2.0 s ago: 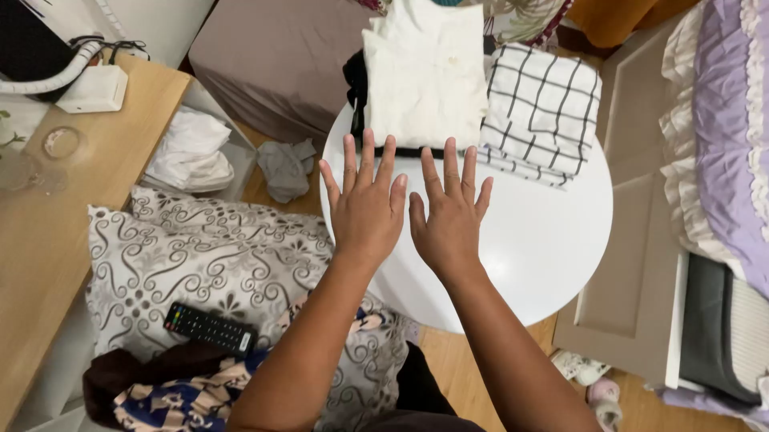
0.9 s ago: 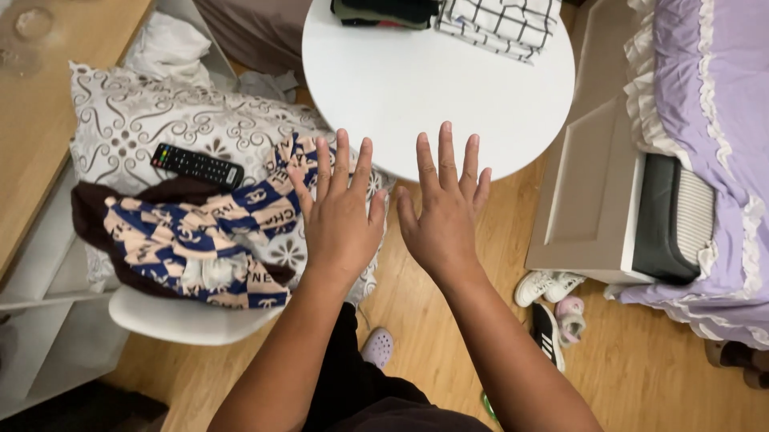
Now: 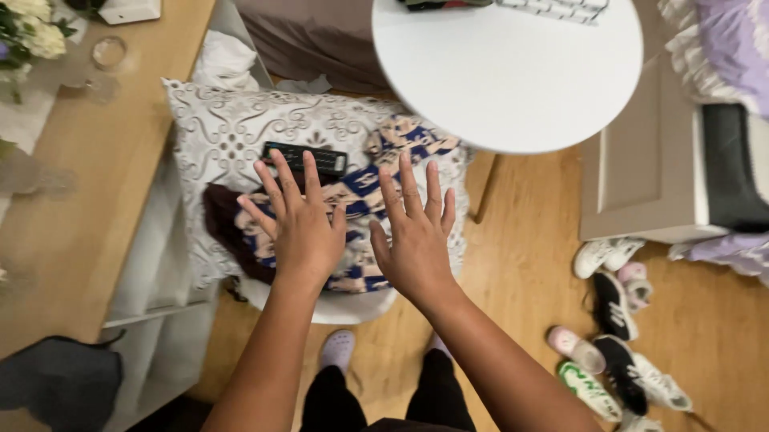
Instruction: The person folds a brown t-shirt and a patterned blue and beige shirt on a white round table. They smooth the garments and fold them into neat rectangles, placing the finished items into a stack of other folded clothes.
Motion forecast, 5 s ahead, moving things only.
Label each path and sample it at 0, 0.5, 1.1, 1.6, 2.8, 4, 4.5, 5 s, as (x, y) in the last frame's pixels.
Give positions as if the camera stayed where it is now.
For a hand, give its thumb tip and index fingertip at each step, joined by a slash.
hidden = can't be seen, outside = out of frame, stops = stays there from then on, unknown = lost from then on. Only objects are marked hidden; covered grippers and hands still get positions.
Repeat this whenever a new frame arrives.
brown t-shirt: (223, 216) (223, 216) (223, 216) (274, 164) (299, 152) (550, 98) (612, 55) outside
left hand: (342, 206)/(303, 154) (288, 180)/(254, 127) (285, 178)/(285, 167) (262, 172)/(263, 164) (245, 167)/(239, 129) (520, 160)/(487, 63) (546, 85)/(542, 63) outside/(562, 6)
right hand: (374, 226)/(382, 169) (300, 198)/(307, 151) (304, 192)/(311, 146) (291, 208)/(288, 150) (356, 146)/(341, 141) (599, 107)/(556, 94) (688, 52)/(624, 46) outside

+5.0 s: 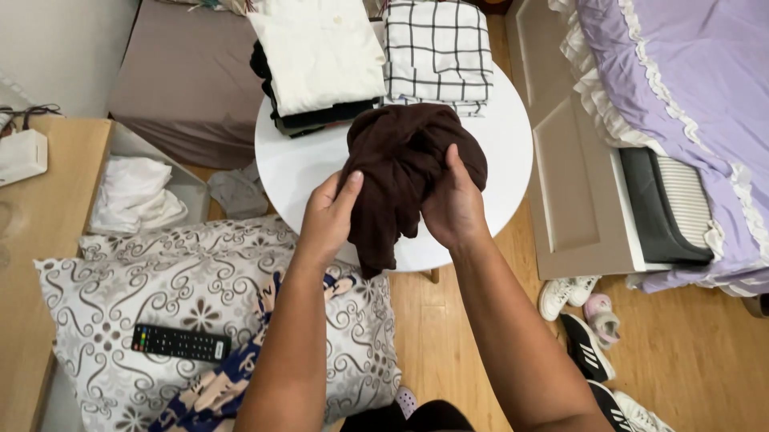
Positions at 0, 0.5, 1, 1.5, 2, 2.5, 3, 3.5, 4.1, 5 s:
brown t-shirt: (402, 168) (408, 99) (406, 139) (422, 153) (441, 93) (428, 134) (438, 118) (446, 108) (425, 126) (401, 146)
left hand: (357, 174)/(368, 168) (373, 130)/(377, 118) (316, 153)/(315, 154) (361, 158)/(356, 164) (352, 121)/(374, 102) (361, 137)/(380, 119) (398, 141)/(391, 114) (414, 123)/(402, 114) (358, 151)/(378, 147) (322, 199)/(304, 204)
right hand: (454, 143)/(421, 132) (448, 84)/(425, 78) (503, 93)/(507, 78) (502, 109)/(511, 96) (563, 42)/(552, 34) (502, 111)/(512, 97) (450, 156)/(443, 129) (497, 71)/(485, 76) (501, 95)/(487, 106) (476, 156)/(471, 146)

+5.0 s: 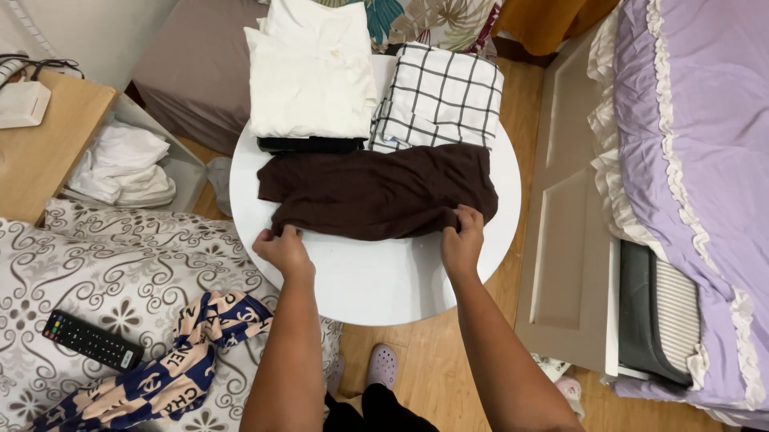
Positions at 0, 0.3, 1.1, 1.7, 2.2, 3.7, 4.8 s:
brown t-shirt: (382, 192) (383, 196) (373, 213) (364, 223) (367, 211) (362, 197) (364, 209)
left hand: (289, 225)/(271, 224) (296, 212)/(299, 215) (283, 231)/(282, 224) (276, 299)/(278, 281) (274, 262)/(264, 248) (316, 221)/(318, 206) (286, 181)/(274, 177)
right hand: (454, 223)/(453, 210) (453, 242)/(449, 216) (446, 246)/(447, 244) (446, 254)/(447, 246) (436, 251)/(441, 244) (455, 226)/(457, 219) (489, 220)/(505, 214)

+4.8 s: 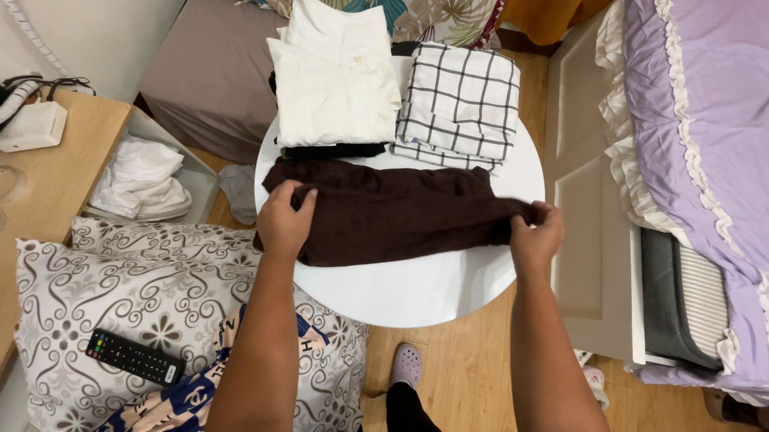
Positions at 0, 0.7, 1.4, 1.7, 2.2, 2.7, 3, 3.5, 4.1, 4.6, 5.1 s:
brown t-shirt: (390, 214) (383, 209) (379, 212) (374, 217) (377, 215) (374, 214) (373, 219) (380, 216) (372, 216) (381, 216) (382, 214)
left hand: (313, 192)/(300, 188) (330, 257)/(318, 235) (276, 216)/(275, 216) (285, 208)/(291, 212) (302, 212)/(300, 211) (282, 259)/(289, 231) (277, 265)/(279, 256) (286, 226)/(287, 212) (266, 233)/(278, 229) (301, 248)/(316, 232) (325, 275)/(348, 234)
right hand: (514, 217)/(530, 209) (407, 260)/(409, 237) (388, 258)/(387, 234) (357, 226)/(358, 209) (343, 260)/(342, 233) (342, 240)/(348, 240) (347, 252)/(360, 252) (351, 236)/(361, 214) (367, 227)/(350, 209) (358, 253)/(342, 209) (457, 244)/(452, 225)

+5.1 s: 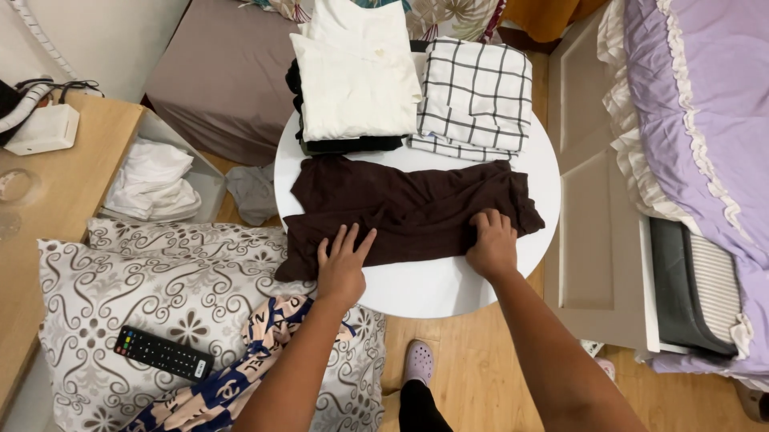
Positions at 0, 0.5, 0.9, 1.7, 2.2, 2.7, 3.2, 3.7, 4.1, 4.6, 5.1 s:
brown t-shirt: (406, 212) (414, 220) (413, 225) (420, 207) (421, 218) (435, 202) (427, 208) (428, 221) (427, 229) (421, 228) (418, 229)
left hand: (351, 274)/(373, 232) (362, 247)/(364, 250) (365, 202)/(371, 186) (387, 190)/(355, 162) (375, 190)/(371, 186) (349, 142)/(347, 140) (327, 180)/(329, 178) (310, 205)/(315, 197) (323, 250)/(339, 245) (339, 226)/(353, 209) (292, 215)/(303, 212)
right hand: (482, 241)/(477, 223) (494, 242)/(491, 241) (477, 195)/(471, 174) (466, 186)/(479, 177) (480, 201)/(486, 193) (509, 177)/(508, 158) (534, 153)/(525, 139) (549, 202)/(532, 192) (526, 248)/(518, 230) (370, 268)/(353, 255) (364, 267)/(353, 265)

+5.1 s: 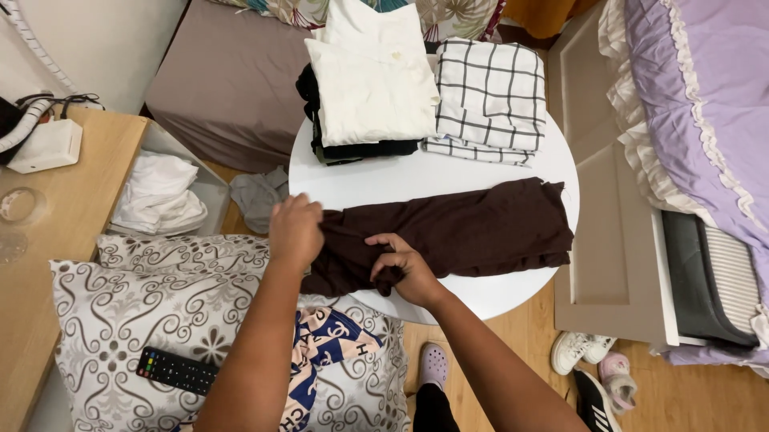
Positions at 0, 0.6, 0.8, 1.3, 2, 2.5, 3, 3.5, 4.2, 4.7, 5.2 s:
brown t-shirt: (439, 236) (433, 236) (433, 235) (434, 234) (441, 223) (434, 225) (435, 219) (434, 222) (406, 224) (398, 221) (430, 225)
left hand: (309, 228)/(320, 224) (337, 287)/(347, 267) (327, 266)/(337, 254) (314, 226)/(306, 212) (321, 198)/(314, 181) (401, 220)/(376, 192) (405, 221)/(368, 182) (471, 241)/(454, 209) (440, 194)/(428, 200) (433, 217)/(412, 190) (488, 224)/(468, 197)
right hand: (385, 278)/(376, 277) (386, 265)/(363, 236) (382, 249)/(374, 241) (384, 232)/(387, 219) (407, 212)/(423, 185) (480, 214)/(499, 189) (486, 205)/(524, 177) (521, 221)/(563, 207) (463, 226)/(490, 167) (476, 221)/(487, 210) (513, 215)/(505, 201)

